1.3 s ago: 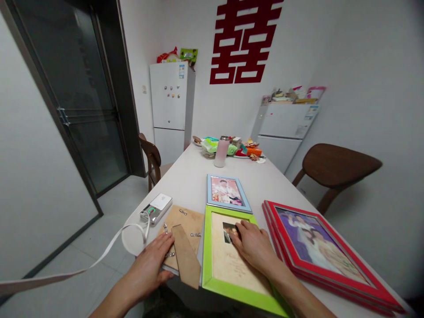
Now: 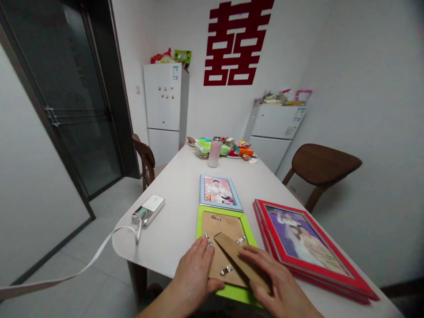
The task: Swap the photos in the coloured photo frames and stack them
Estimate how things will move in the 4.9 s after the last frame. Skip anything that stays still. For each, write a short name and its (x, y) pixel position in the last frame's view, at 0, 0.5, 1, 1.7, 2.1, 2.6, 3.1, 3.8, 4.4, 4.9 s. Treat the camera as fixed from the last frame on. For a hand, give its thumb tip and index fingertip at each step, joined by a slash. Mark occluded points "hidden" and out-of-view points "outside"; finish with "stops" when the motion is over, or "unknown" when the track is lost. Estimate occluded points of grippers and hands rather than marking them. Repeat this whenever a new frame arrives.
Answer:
green photo frame: (226, 248) (226, 248) (227, 245) (226, 246) (227, 245) (227, 247) (226, 247) (229, 249) (268, 237) (313, 227)
brown backing board of green frame: (227, 247) (224, 245) (226, 244) (226, 243) (226, 242) (227, 241) (225, 249) (229, 246) (265, 231) hidden
left hand: (221, 289)/(214, 247) (218, 272)/(217, 248) (226, 301)/(218, 250) (222, 302)/(216, 253) (223, 302)/(218, 254) (225, 304)/(221, 260) (224, 306)/(215, 270) (232, 316)/(228, 270) (281, 284)/(266, 272) (312, 254)/(283, 222)
right hand: (254, 282)/(238, 254) (251, 280)/(238, 256) (242, 243)/(238, 237) (238, 269)/(227, 259) (237, 284)/(224, 277) (214, 244)/(206, 243) (219, 219)/(217, 218) (226, 211)/(226, 217) (256, 244)/(233, 233) (344, 236)/(338, 223)

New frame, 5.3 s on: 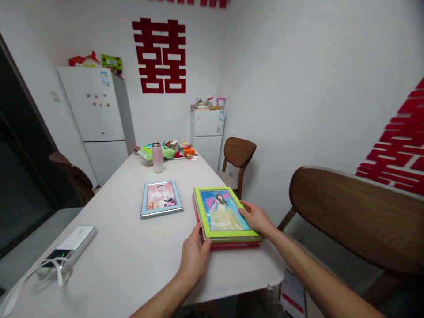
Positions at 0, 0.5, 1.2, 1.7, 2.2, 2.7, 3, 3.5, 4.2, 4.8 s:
light blue photo frame: (161, 197) (161, 197) (160, 255) (156, 263) (132, 236) (148, 248) (148, 249) (154, 248) (150, 248) (150, 249)
brown backing board of blue frame: hidden hidden hidden hidden (117, 241) (137, 250) (137, 251) (144, 249) (138, 247) (144, 247)
pink portrait photo with cream back: (161, 196) (161, 196) (160, 251) (156, 258) hidden hidden hidden hidden hidden hidden
left hand: (210, 241)/(207, 222) (166, 221)/(164, 208) outside/(164, 282) outside/(174, 284) (112, 263)/(103, 243) (116, 296)/(112, 269) (117, 301)/(116, 270) (123, 271)/(122, 246) stops
right hand: (239, 209)/(238, 201) (200, 226)/(195, 217) (181, 248)/(184, 233) (176, 246)/(179, 231) (129, 291)/(136, 245) (150, 295)/(141, 275) (149, 297)/(140, 278) (169, 234)/(165, 237) (142, 269)/(137, 269) (132, 246)/(132, 250)

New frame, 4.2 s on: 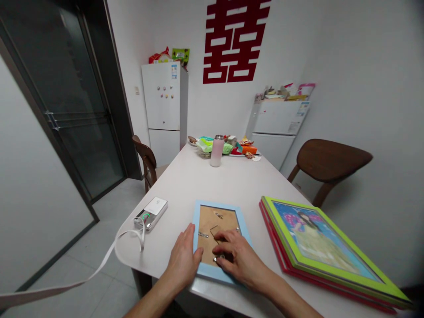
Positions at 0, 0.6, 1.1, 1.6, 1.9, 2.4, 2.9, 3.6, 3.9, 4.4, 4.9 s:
light blue photo frame: (222, 238) (222, 239) (220, 239) (228, 271) (226, 245) (230, 244) (239, 245) (238, 245) (234, 248) stops
brown backing board of blue frame: (221, 235) (221, 236) (218, 239) (215, 234) (181, 235) (175, 240) (186, 241) (169, 242) stops
pink portrait photo with cream back: hidden hidden hidden hidden (223, 240) (229, 242) (236, 239) (208, 226) (195, 233) (196, 235) (196, 226)
left hand: (198, 248)/(194, 225) (197, 248)/(193, 226) (198, 248)/(192, 226) (202, 233)/(201, 225) (170, 224)/(172, 225) (162, 228)/(165, 225) (182, 243)/(181, 223) (205, 225)/(201, 202) (176, 236)/(174, 219) (175, 240)/(177, 229) (199, 259)/(205, 229)
right hand: (218, 255)/(212, 253) (203, 228)/(202, 232) (221, 236)/(221, 227) (222, 238)/(217, 227) (234, 234)/(232, 224) (254, 238)/(253, 220) (261, 234)/(262, 212) (257, 236)/(259, 216) (256, 246)/(252, 228) (241, 242)/(238, 226) (207, 225)/(202, 215)

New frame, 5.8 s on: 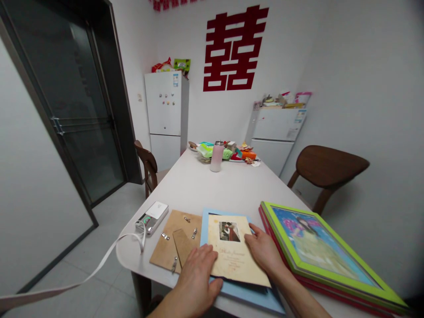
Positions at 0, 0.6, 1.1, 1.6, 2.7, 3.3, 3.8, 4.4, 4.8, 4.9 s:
brown backing board of blue frame: (178, 241) (178, 239) (178, 242) (207, 238) (235, 249) (235, 248) (236, 249) (234, 242) stops
left hand: (219, 284)/(219, 255) (195, 281)/(196, 244) (162, 286)/(169, 244) (194, 267)/(197, 232) (234, 302)/(225, 258) stops
right hand: (248, 235)/(243, 223) (235, 238)/(234, 228) (185, 269)/(183, 241) (229, 268)/(215, 240) (246, 244)/(240, 235) (251, 241)/(245, 239) (252, 245)/(247, 244) (235, 272)/(230, 275) (235, 273)/(229, 274) (238, 274)/(228, 275)

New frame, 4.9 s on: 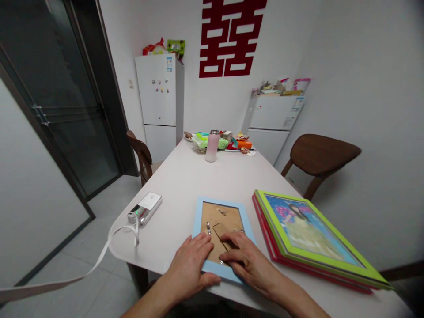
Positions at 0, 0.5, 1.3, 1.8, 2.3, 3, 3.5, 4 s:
light blue photo frame: (225, 238) (225, 239) (224, 238) (224, 238) (222, 238) (224, 243) (271, 230) hidden
brown backing board of blue frame: (223, 232) (224, 232) (225, 235) (224, 239) (225, 240) (225, 240) (250, 216) hidden
left hand: (221, 286)/(215, 245) (221, 286)/(216, 248) (220, 286)/(217, 252) (221, 285)/(215, 254) (222, 284)/(213, 258) (225, 290)/(216, 261) (255, 267)/(242, 264) (309, 217)/(282, 198)
right hand: (229, 260)/(218, 261) (228, 250)/(216, 246) (206, 228)/(206, 236) (221, 210)/(219, 213) (216, 204)/(218, 207) (225, 205)/(225, 209) (245, 237)/(234, 237) unknown

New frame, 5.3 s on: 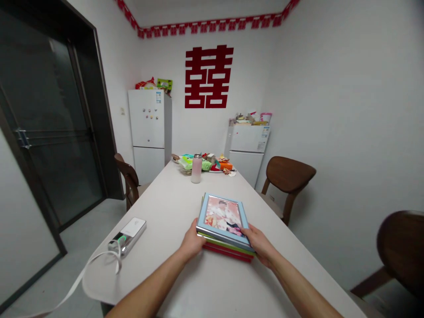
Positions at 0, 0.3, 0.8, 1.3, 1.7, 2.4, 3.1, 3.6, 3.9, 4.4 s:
green photo frame: (219, 242) (205, 234) (201, 215) stops
light blue photo frame: (223, 216) (202, 210) (201, 213) (201, 213) (201, 213) (205, 219) (220, 294) (210, 300) (210, 287) (211, 275)
brown backing board of blue frame: hidden hidden hidden hidden hidden hidden (221, 294) (210, 297) (210, 284) (211, 273)
pink portrait photo with cream back: (223, 216) (201, 209) (198, 217) (198, 217) (198, 217) (203, 219) hidden hidden hidden hidden
stack of red photo frames: (224, 250) (206, 241) (200, 238) stops
left hand: (207, 239)/(207, 219) (186, 233)/(187, 213) (180, 213)/(179, 208) (213, 210)/(197, 181) (180, 188)/(196, 213) (198, 229)/(203, 236) outside outside outside (202, 292)/(200, 262)
right hand: (239, 224)/(231, 225) (216, 215)/(213, 214) (223, 207)/(230, 195) (212, 208)/(221, 183) (224, 193)/(220, 220) (202, 247)/(199, 239) (253, 257)/(250, 242) (231, 267)/(230, 252) (232, 262)/(231, 248) (231, 261)/(225, 256)

